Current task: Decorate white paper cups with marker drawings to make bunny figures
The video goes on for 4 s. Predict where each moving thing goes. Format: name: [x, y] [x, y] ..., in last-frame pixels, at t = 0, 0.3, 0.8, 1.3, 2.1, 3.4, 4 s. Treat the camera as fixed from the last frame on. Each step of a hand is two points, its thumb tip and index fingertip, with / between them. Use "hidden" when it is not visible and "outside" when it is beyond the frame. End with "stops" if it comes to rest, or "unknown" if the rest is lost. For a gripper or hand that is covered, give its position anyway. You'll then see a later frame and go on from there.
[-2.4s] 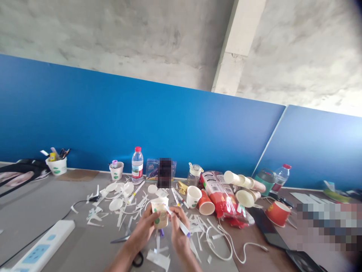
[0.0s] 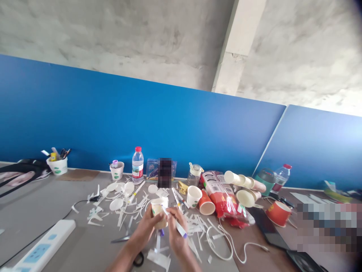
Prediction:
right hand: [169, 212]/[164, 214] [171, 211]/[165, 214] [173, 209]/[167, 213] [171, 208]/[167, 213] [174, 208]/[168, 212] [171, 208]/[167, 213] [176, 207]/[169, 212]

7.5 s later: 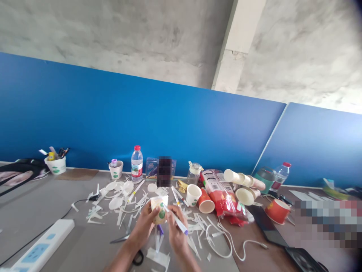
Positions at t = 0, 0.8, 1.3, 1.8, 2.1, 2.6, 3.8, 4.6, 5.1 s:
white paper cup with green logo and marker drawings: [159, 210] [157, 204] [166, 199] [163, 199] [163, 199] [160, 199] [157, 199] stops
white marker with purple end: [178, 221] [170, 217] [173, 213] [172, 215] [170, 215] [169, 215] [164, 217] [168, 216] [161, 223]
right hand: [170, 210]/[165, 209] [162, 212]/[166, 200] [167, 207]/[169, 198] [166, 209]/[165, 201] [166, 210]/[164, 201] [166, 212]/[164, 200] [162, 226]/[157, 202] [164, 219]/[162, 201] [161, 231]/[155, 217]

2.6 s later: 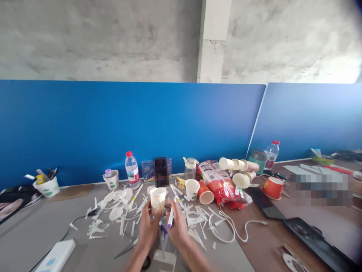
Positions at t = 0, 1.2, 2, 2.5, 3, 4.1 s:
white marker with purple end: [171, 215] [167, 218] [170, 216] [165, 224] [173, 211] [176, 227]
purple marker cap: [163, 230] [163, 230] [163, 230] [158, 228] [152, 227] [155, 207]
left hand: [158, 208]/[153, 200] [154, 210]/[149, 203] [150, 213]/[148, 205] [152, 212]/[151, 205] [147, 209]/[142, 198] [153, 205]/[155, 205]
right hand: [168, 212]/[164, 201] [167, 227]/[158, 204] [167, 219]/[162, 203] [166, 231]/[158, 219] [170, 214]/[166, 199] [168, 223]/[162, 207]

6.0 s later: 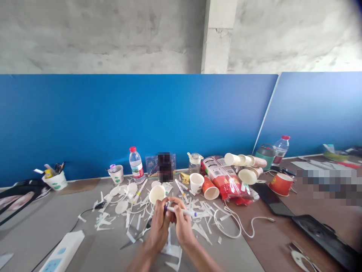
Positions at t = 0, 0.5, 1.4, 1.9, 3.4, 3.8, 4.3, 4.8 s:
white paper cup with green logo and marker drawings: [158, 196] [158, 196] [157, 197] [155, 195] [173, 181] stops
white marker with purple end: [182, 212] [177, 206] [170, 198] stops
white paper cup with green logo: [196, 183] [196, 183] [196, 183] [196, 183] [170, 202] [161, 212] [159, 211] [158, 206]
white marker with yellow band: [180, 188] [180, 188] [180, 188] [180, 188] hidden hidden [189, 181] [155, 200]
left hand: [167, 208]/[168, 199] [155, 199]/[146, 190] [160, 199]/[149, 189] [157, 197]/[150, 188] [162, 201]/[160, 191] [165, 201]/[161, 193] [157, 198]/[150, 193] [154, 199]/[158, 201]

